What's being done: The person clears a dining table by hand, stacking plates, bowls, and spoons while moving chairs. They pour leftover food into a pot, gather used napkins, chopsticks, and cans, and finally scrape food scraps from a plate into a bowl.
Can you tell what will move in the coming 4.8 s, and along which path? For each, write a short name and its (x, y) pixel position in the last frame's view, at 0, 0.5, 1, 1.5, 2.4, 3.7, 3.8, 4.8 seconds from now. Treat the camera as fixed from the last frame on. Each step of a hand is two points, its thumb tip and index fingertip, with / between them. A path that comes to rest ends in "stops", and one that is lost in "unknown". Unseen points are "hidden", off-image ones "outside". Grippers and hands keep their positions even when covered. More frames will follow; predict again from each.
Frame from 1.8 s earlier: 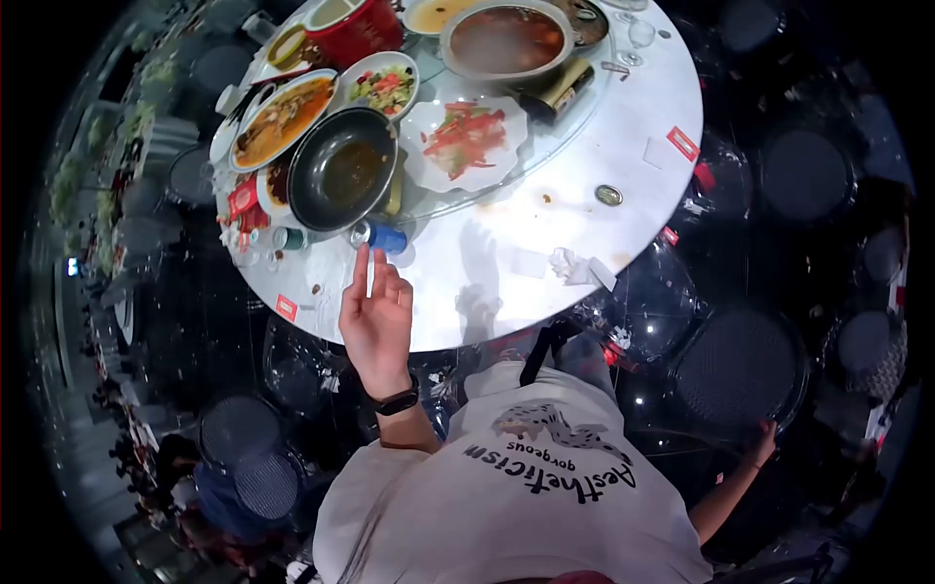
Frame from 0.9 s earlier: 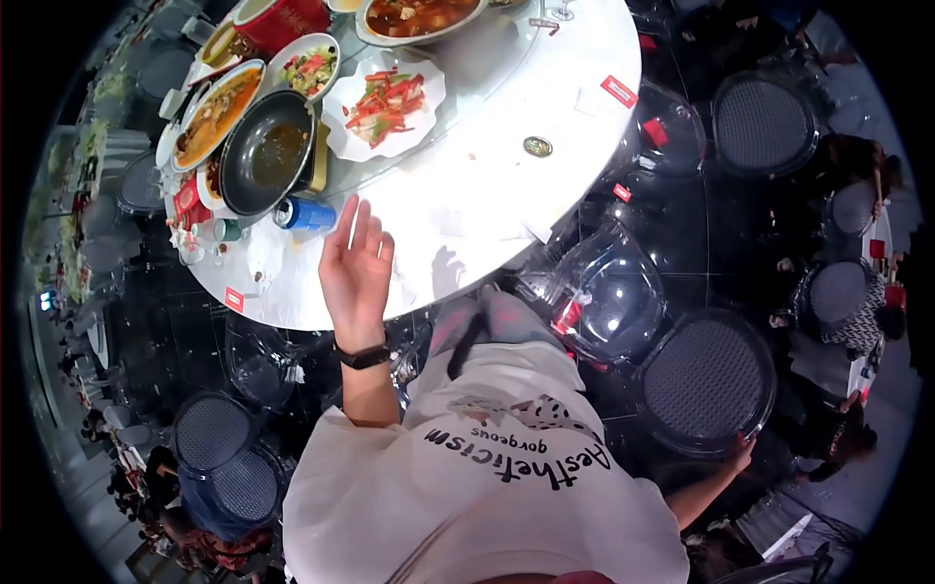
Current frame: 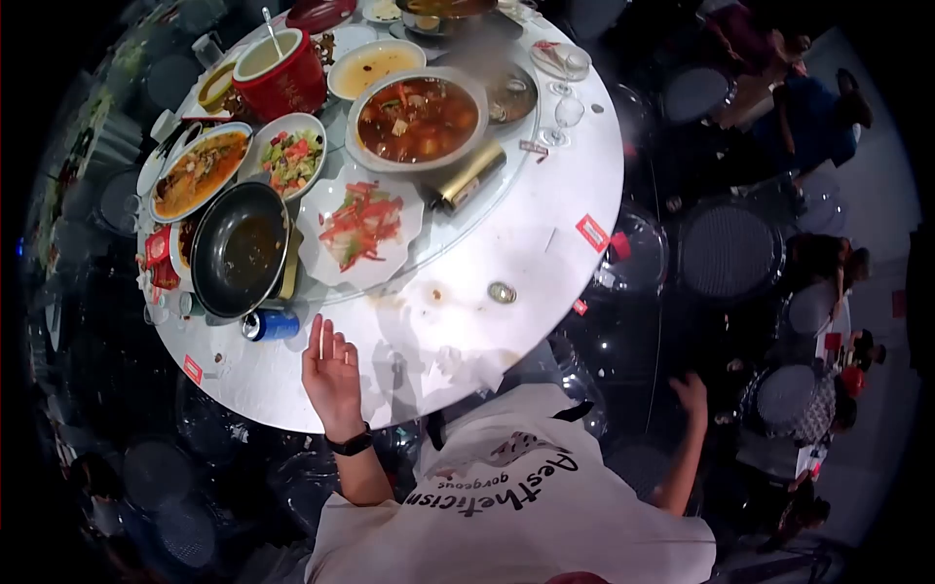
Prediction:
clear wine glass: (552, 137) (566, 128) (522, 251) (352, 423) (230, 380) (261, 372) stops
clear wine glass: (567, 109) (567, 109) (566, 61) (608, 131) (291, 365) stops
white plate with blue flower motif: (560, 60) (560, 60) (560, 60) (560, 60) (560, 60) (559, 61) (559, 60) (576, 90)
small white bowl: (571, 60) (571, 60) (571, 60) (571, 60) (571, 60) (570, 57) (570, 57) (588, 85)
white ceramic spoon: hidden hidden hidden hidden hidden (542, 58) (542, 58) (554, 91)
left hand: (310, 345)/(315, 320) (555, 202)/(530, 180) (551, 221)/(517, 212) (369, 393)/(349, 422) (249, 390)/(219, 387) (463, 333)/(445, 336) (468, 324)/(450, 327) (560, 163)/(552, 155)
right hand: (671, 386)/(683, 377) (571, 125)/(569, 92) (567, 65)/(569, 37) (596, 116)/(583, 89) (288, 410)/(257, 395) (569, 78)/(566, 83) (567, 76)/(566, 80) (594, 114)/(597, 112)

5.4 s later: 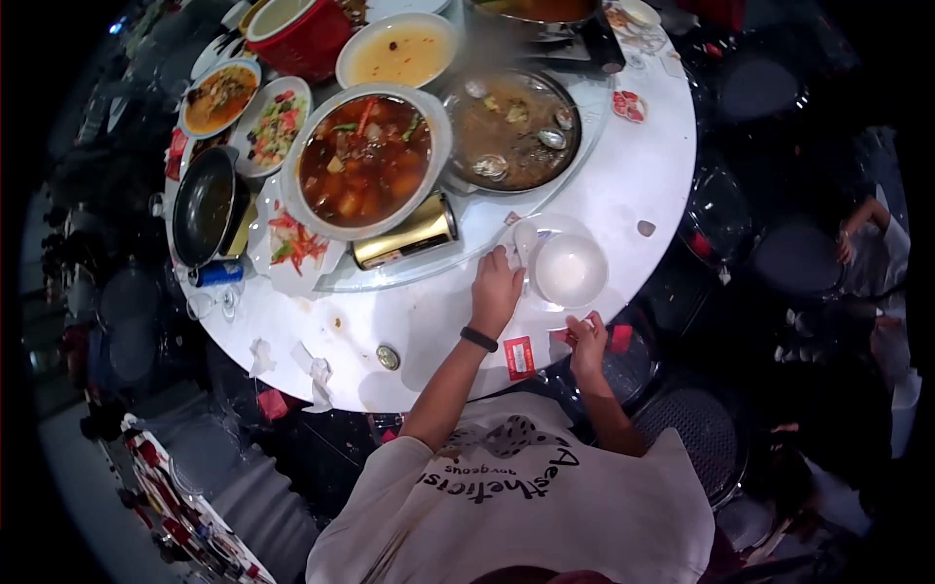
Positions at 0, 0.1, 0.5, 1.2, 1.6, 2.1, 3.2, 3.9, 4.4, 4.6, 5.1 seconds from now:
white plate with blue flower motif: (549, 263) (510, 297) (419, 339) (307, 362) (305, 348) (283, 368) (123, 299) (125, 195) (122, 212) (131, 199) (142, 142)
small white bowl: (568, 270) (525, 289) (417, 332) (256, 319) (285, 189) (130, 295) (117, 379) (113, 221) (122, 178) (112, 152) (180, 41)
white ceramic spoon: (523, 242) (484, 268) (381, 331) (243, 304) (308, 228) (131, 307) (125, 400) (109, 237) (116, 189) (107, 167) (172, 48)
left hand: (514, 275)/(501, 257) (485, 290)/(471, 277) (396, 335)/(386, 339) (258, 323)/(269, 312) (280, 199)/(281, 179) (142, 302)/(146, 294) (127, 387)/(127, 387) (114, 233)/(116, 233) (121, 185)/(124, 184) (111, 158)/(115, 157) (177, 45)/(181, 46)
right hand: (573, 316)/(577, 316) (539, 338)/(544, 339) (458, 365)/(470, 368) (333, 374)/(338, 373) (335, 370)/(343, 373) (309, 388)/(313, 382) (124, 321)/(126, 312) (111, 226)/(117, 216) (107, 245)/(116, 238) (113, 236)/(122, 227) (120, 166)/(129, 161)

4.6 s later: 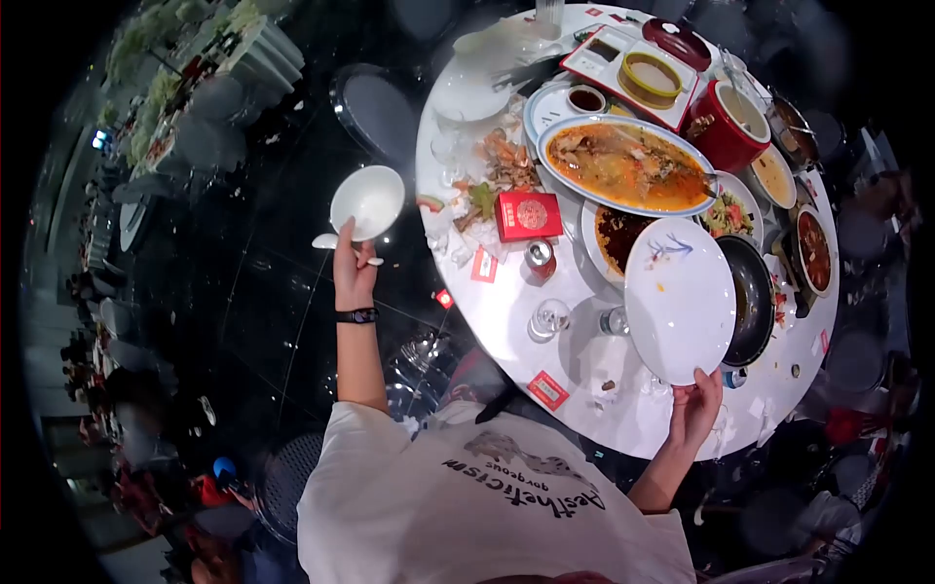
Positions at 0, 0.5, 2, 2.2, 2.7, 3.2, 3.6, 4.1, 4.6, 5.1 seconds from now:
white plate with blue flower motif: (679, 301) (549, 205) (475, 91) stops
small white bowl: (367, 203) (420, 49) (477, 47) stops
white ceramic spoon: (330, 242) (390, 58) (485, 43) (538, 49) (549, 47) hidden hidden hidden hidden hidden
left hand: (353, 221)/(360, 221) (411, 54)/(416, 59) (479, 46)/(482, 51) (528, 56)/(535, 58) (546, 41)/(547, 43) (472, 52)/(476, 49) (485, 66)/(489, 59) (461, 52)/(467, 37) (420, 194)/(426, 180) (511, 374)/(514, 360)
right hand: (704, 371)/(708, 349) (552, 232)/(564, 226) (476, 88)/(498, 93) (476, 105)/(496, 106) (476, 169)/(489, 167) (462, 173)/(469, 171) (452, 173)/(459, 170) (461, 217)/(470, 211) (568, 423)/(577, 406) (687, 460)/(717, 452)

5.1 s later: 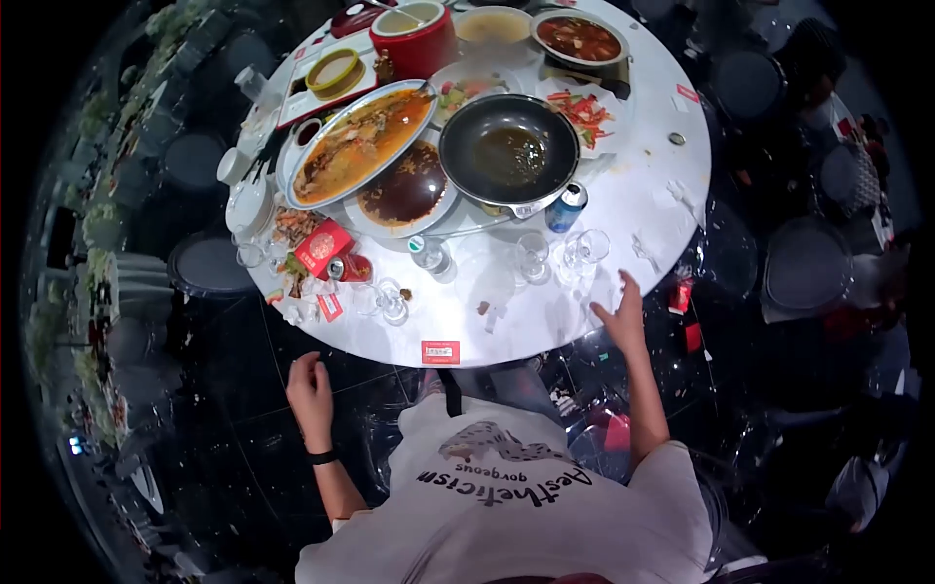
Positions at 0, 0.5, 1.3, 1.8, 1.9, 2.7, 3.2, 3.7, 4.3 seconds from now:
clear wine glass: (533, 260) (522, 248) (321, 290) (352, 260) (356, 257) (330, 263) (339, 261) stops
clear wine glass: (584, 251) (609, 274) (376, 345) (385, 345) (389, 344) (373, 308) stops
red drink can: (349, 269) (349, 269) (349, 269) (309, 272) (301, 272) (235, 279) (238, 298) (247, 289) (459, 300)
left hand: (317, 366)/(314, 355) (538, 268)/(544, 245) (330, 307)/(321, 282) (345, 273)/(350, 258) (349, 267)/(355, 253) (224, 294)/(219, 267) (230, 312)/(224, 285) (227, 309)/(223, 280) (459, 312)/(465, 303)
right hand: (593, 306)/(619, 274) (588, 280)/(609, 242) (308, 359)/(285, 326) (310, 354)/(294, 322) (314, 353)/(300, 321) (320, 275)/(309, 248) (353, 318)/(340, 286) (341, 296)/(339, 265) (411, 252)/(421, 229)

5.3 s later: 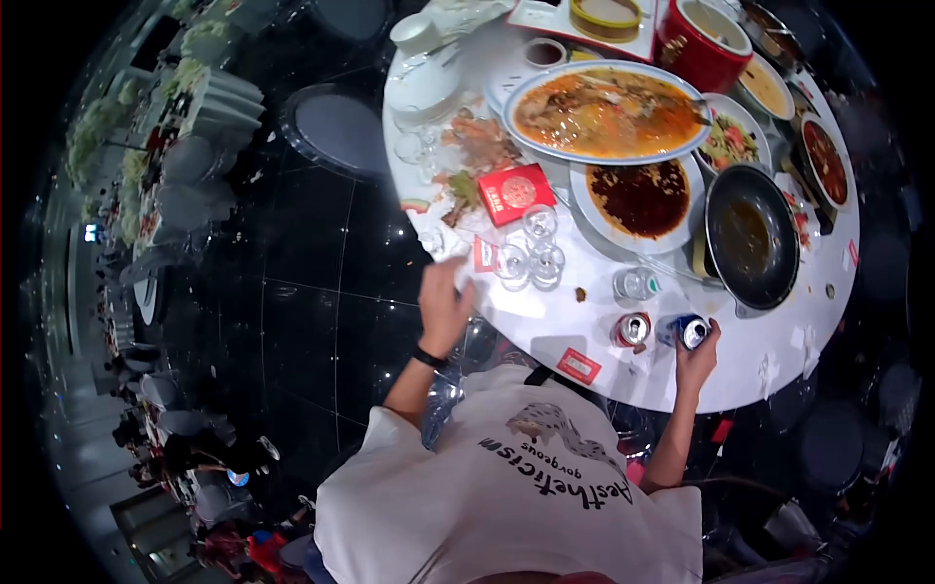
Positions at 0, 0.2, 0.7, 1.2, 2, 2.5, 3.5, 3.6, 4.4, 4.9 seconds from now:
clear wine glass: (412, 146) (412, 146) (407, 128) (426, 120) (565, 239) (571, 244) hidden hidden hidden hidden
clear wine glass: (431, 168) (431, 168) (419, 152) (425, 182) (559, 263) (575, 254) hidden hidden hidden hidden
left hand: (475, 283)/(472, 263) (404, 179)/(396, 164) (410, 135)/(410, 132) (419, 147)/(418, 135) (594, 274)/(589, 272) (578, 293)/(599, 262) (238, 221)/(223, 214) (232, 213)/(217, 204) (214, 131)/(209, 125) (248, 33)/(251, 27)
right hand: (679, 336)/(712, 318) (662, 343)/(714, 316) (679, 375)/(727, 369) (678, 376)/(723, 368) (717, 421)/(757, 415) (726, 408)/(764, 395) (257, 222)/(245, 192) (240, 212)/(229, 185) (210, 116)/(214, 101) (272, 47)/(272, 48)

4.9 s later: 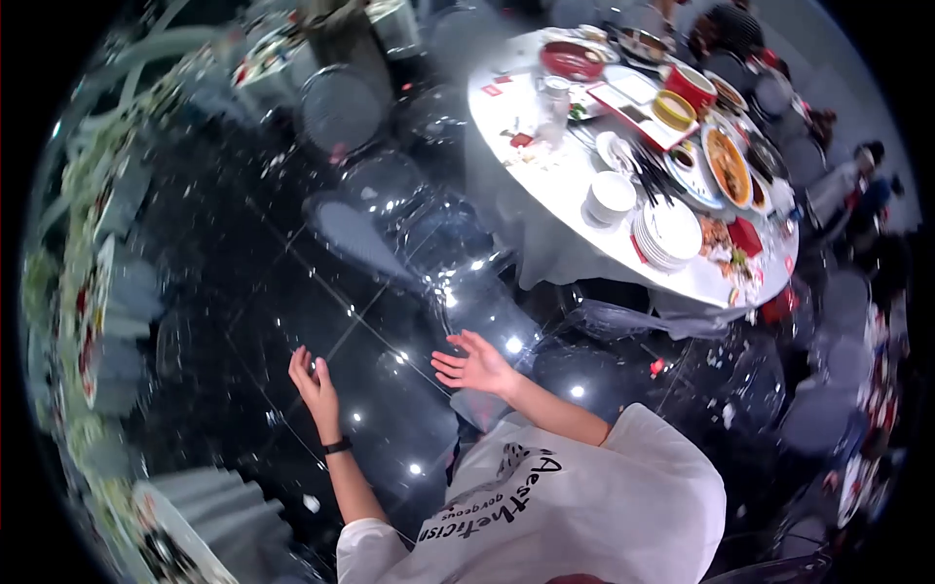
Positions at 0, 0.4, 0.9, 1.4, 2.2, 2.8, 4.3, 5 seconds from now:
clear chair with round mesh back: (409, 248) (409, 248) (403, 248) (423, 273) (443, 303) (429, 269) (394, 307) (438, 297)
clear chair with round mesh back: (361, 143) (361, 143) (361, 143) (361, 143) (358, 147) (357, 150) (378, 153) (386, 161)
left hand: (317, 362)/(301, 349) (278, 198)/(282, 199) (330, 174)/(336, 185) (350, 204)/(347, 197) (305, 88)/(299, 92) (303, 69)/(307, 78) (315, 94)/(314, 106) (320, 109)/(317, 131)
right hand: (466, 334)/(449, 341) (398, 263)/(385, 265) (382, 253)/(374, 259) (413, 279)/(405, 284) (364, 318)/(363, 311) (323, 258)/(328, 260) (287, 308)/(280, 306) (343, 292)/(335, 294)

